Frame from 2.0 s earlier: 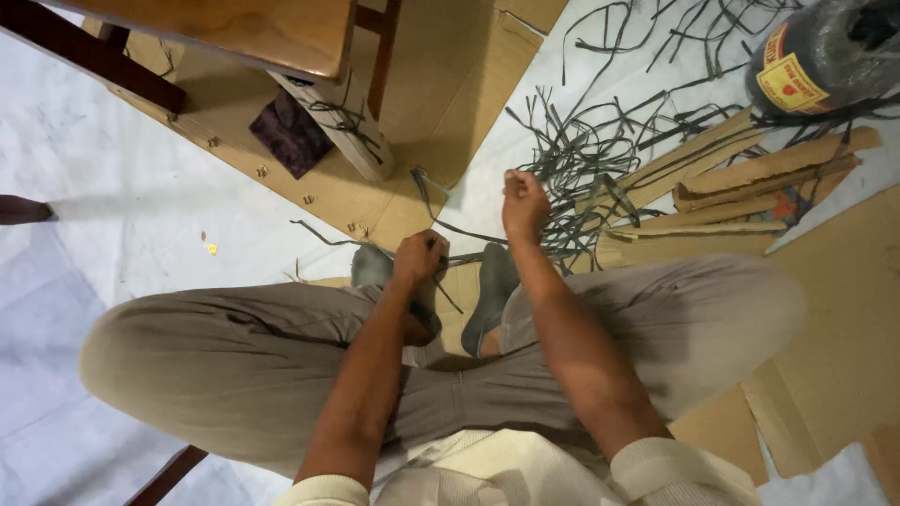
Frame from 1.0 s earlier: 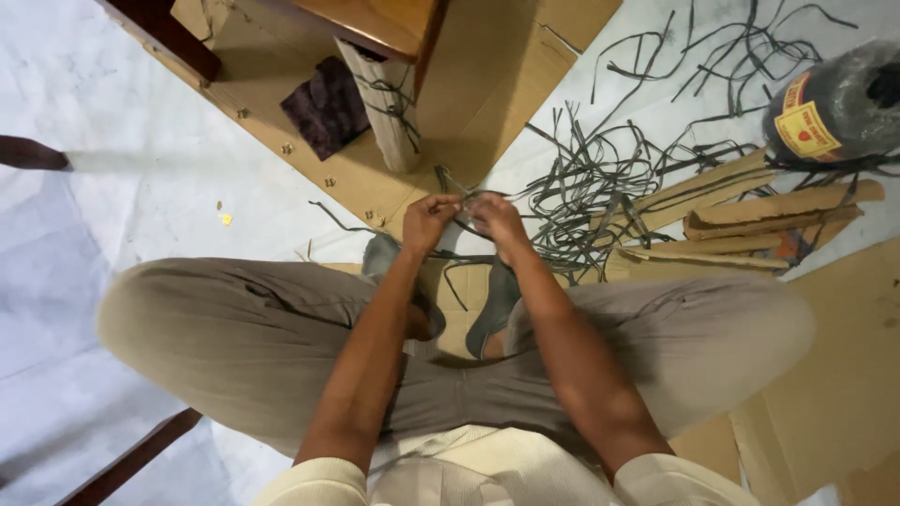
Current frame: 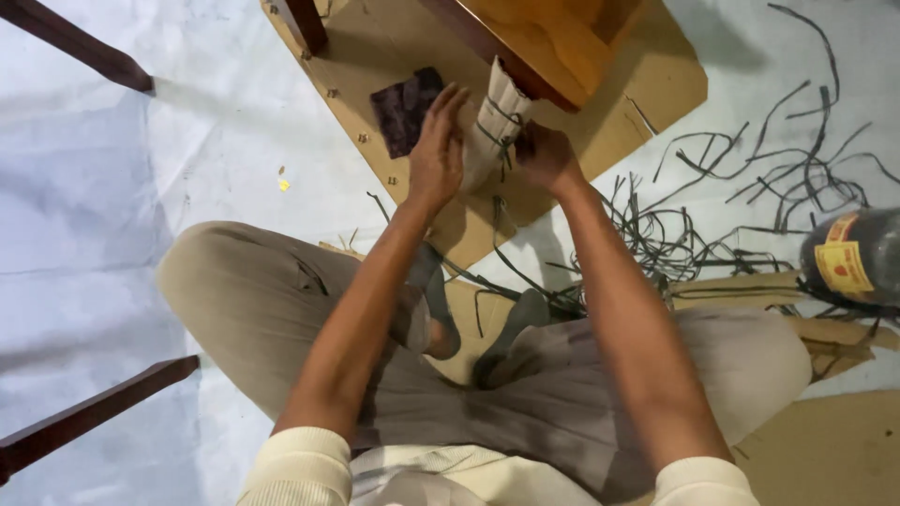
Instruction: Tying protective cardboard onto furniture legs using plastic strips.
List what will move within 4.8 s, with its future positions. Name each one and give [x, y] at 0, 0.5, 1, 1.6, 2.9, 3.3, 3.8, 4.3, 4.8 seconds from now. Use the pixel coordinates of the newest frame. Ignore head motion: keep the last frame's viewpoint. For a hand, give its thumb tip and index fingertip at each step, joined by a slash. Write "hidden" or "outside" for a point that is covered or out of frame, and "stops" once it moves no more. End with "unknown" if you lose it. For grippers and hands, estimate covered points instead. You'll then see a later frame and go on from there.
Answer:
dark green plastic strip: [495, 146] [495, 146] [492, 147] [486, 182] [485, 181] [482, 176] stops
left hand: [456, 129]/[463, 92] [466, 129]/[486, 77] [469, 136]/[466, 128] [476, 174]/[478, 176] [487, 195]/[483, 185] [476, 197]/[477, 193] [475, 173]/[481, 174] [483, 183]/[485, 176] [475, 190]/[469, 186]
right hand: [521, 144]/[524, 144] [519, 139]/[520, 142] [531, 138]/[526, 136] [499, 190]/[499, 187] [498, 196]/[498, 189] [501, 194]/[492, 180] [495, 190]/[494, 183] [498, 183]/[495, 177] [496, 193]/[491, 179]

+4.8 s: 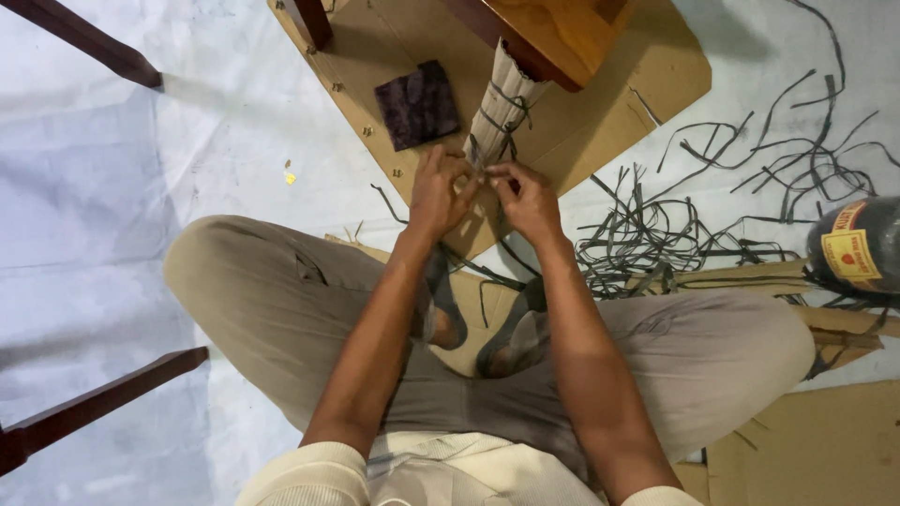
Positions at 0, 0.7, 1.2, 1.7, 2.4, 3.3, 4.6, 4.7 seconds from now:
left hand: [475, 178]/[469, 174] [462, 165]/[457, 161] [459, 161]/[463, 151] [474, 184]/[480, 172] [472, 159]/[472, 158] [481, 170]/[479, 165] [473, 157]/[470, 156] [474, 161]/[474, 163]
right hand: [495, 181]/[491, 168] [520, 155]/[522, 150] [514, 168]/[514, 161] [497, 177]/[494, 164] [491, 178]/[487, 169] [494, 177]/[495, 174] [488, 182]/[486, 170] [489, 182]/[486, 170]

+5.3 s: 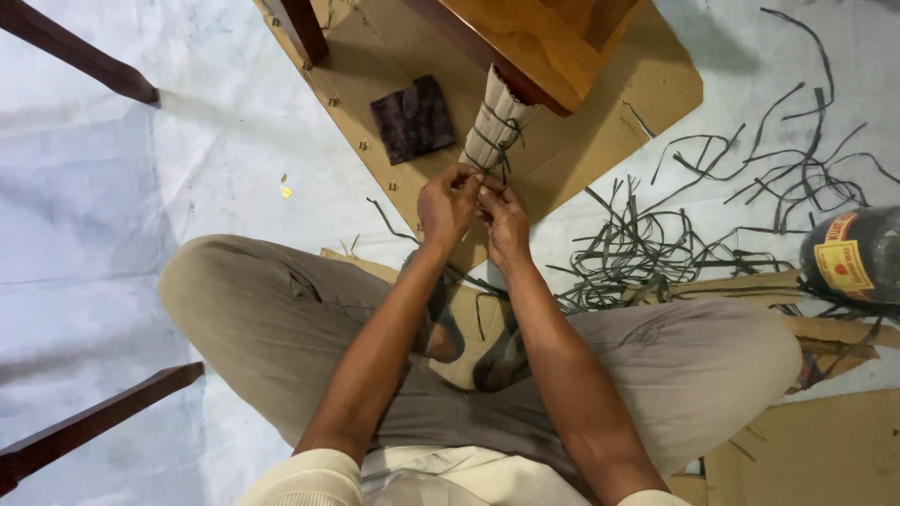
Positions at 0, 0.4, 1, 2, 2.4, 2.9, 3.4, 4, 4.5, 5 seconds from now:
dark green plastic strip: hidden hidden hidden hidden hidden hidden hidden [574, 248] [535, 230] [523, 224]
left hand: [478, 175]/[475, 174] [475, 168]/[471, 167] [479, 170]/[480, 172] [475, 200]/[474, 183] [473, 234]/[470, 225] [465, 248]/[465, 246] [476, 253]/[476, 252] [479, 258]/[479, 256] [495, 237]/[495, 237] [483, 233]/[477, 241]
right hand: [483, 190]/[483, 179] [482, 192]/[482, 191] [483, 201]/[482, 201] [475, 224]/[475, 217] [479, 234]/[477, 228] [494, 246]/[493, 238] [525, 246]/[525, 245] [558, 258]/[558, 254] [510, 238]/[516, 232] [491, 238]/[495, 234]

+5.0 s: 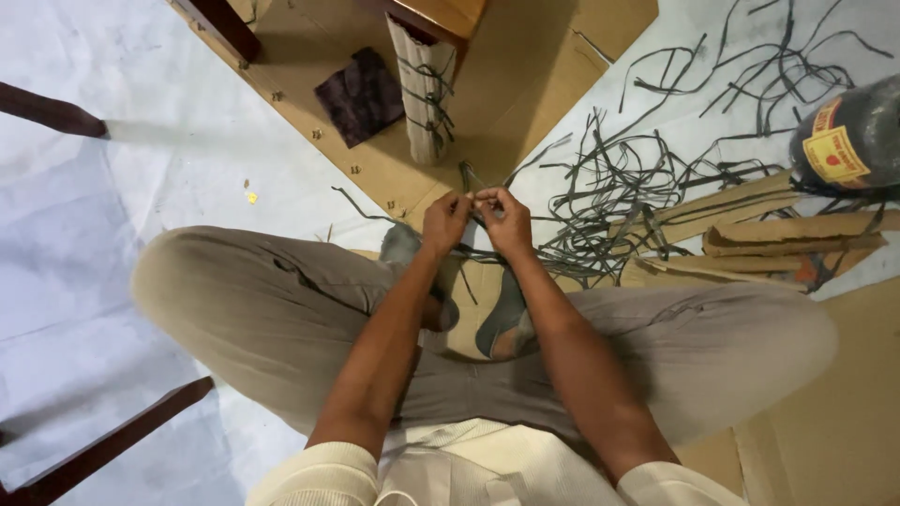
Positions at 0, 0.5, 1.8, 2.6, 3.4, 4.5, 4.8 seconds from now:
dark green plastic strip: [509, 180] [459, 152] [447, 149] [443, 180] [440, 164] stops
left hand: [469, 196]/[466, 206] [396, 141]/[401, 148] [407, 148]/[410, 151] [443, 171]/[445, 171] [444, 172]/[445, 174] [434, 173]/[430, 174] [433, 167]/[432, 168]
right hand: [477, 201]/[480, 196] [507, 165]/[505, 159] [486, 141]/[485, 133] [446, 194]/[446, 187] [442, 170]/[445, 159] [447, 177]/[440, 166] [442, 174]/[441, 168]

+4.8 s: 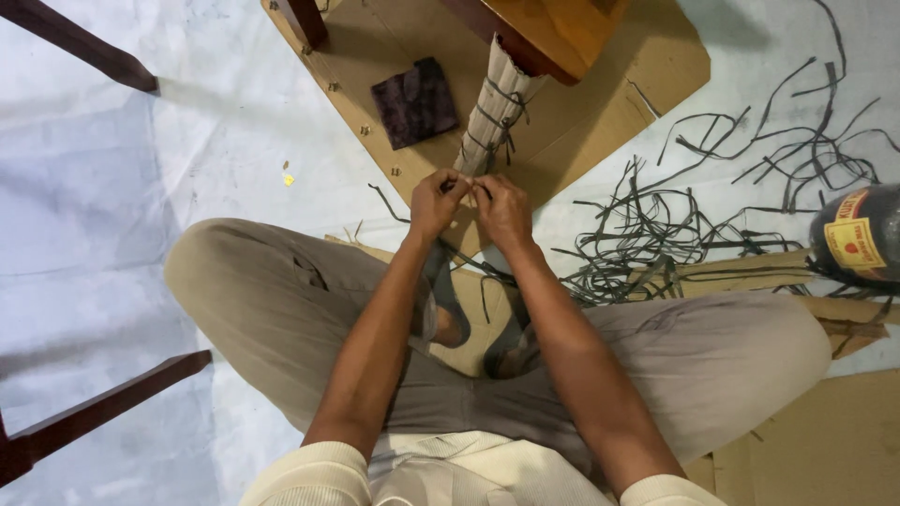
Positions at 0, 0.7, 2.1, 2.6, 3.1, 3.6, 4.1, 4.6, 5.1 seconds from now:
dark green plastic strip: [470, 177] [471, 176] [474, 174] [478, 160] [475, 159] [479, 175] stops
left hand: [468, 178]/[464, 180] [465, 175]/[469, 178] [457, 175]/[451, 174] [449, 169]/[442, 164] [442, 164]/[436, 159] [465, 184]/[471, 179] [476, 186]/[477, 178] [479, 194]/[481, 187] [475, 195]/[473, 185]
right hand: [477, 186]/[477, 180] [476, 182]/[476, 181] [492, 179]/[490, 175] [508, 164]/[518, 162] [510, 167]/[519, 165] [497, 186]/[504, 184] [483, 195]/[480, 192] [485, 176]/[487, 176] [485, 176]/[484, 168]

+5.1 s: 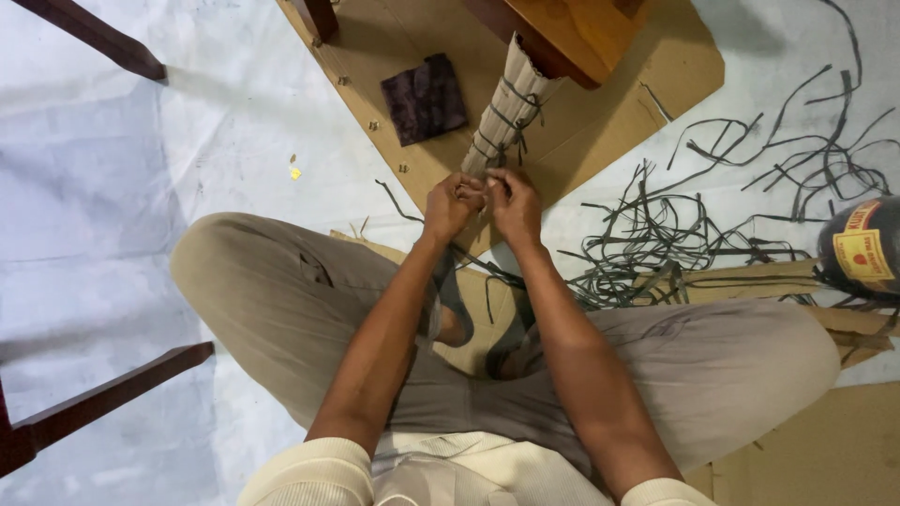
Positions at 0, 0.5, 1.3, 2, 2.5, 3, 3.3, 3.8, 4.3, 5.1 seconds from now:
left hand: [480, 197]/[478, 187] [473, 178]/[473, 182] [477, 170]/[483, 176] [479, 174]/[480, 176] [477, 179]/[474, 174] [479, 180]/[479, 172] [479, 176]/[478, 170] [475, 173]/[471, 169] [471, 172]/[467, 164] [477, 170]/[480, 175]
right hand: [491, 179]/[491, 171] [494, 181]/[488, 170] [491, 175]/[494, 172] [489, 182]/[487, 173] [489, 181]/[487, 175] [491, 181]/[488, 177] [488, 183]/[492, 179] [487, 185]/[485, 189] [483, 191]/[482, 193] [481, 197]/[480, 200]

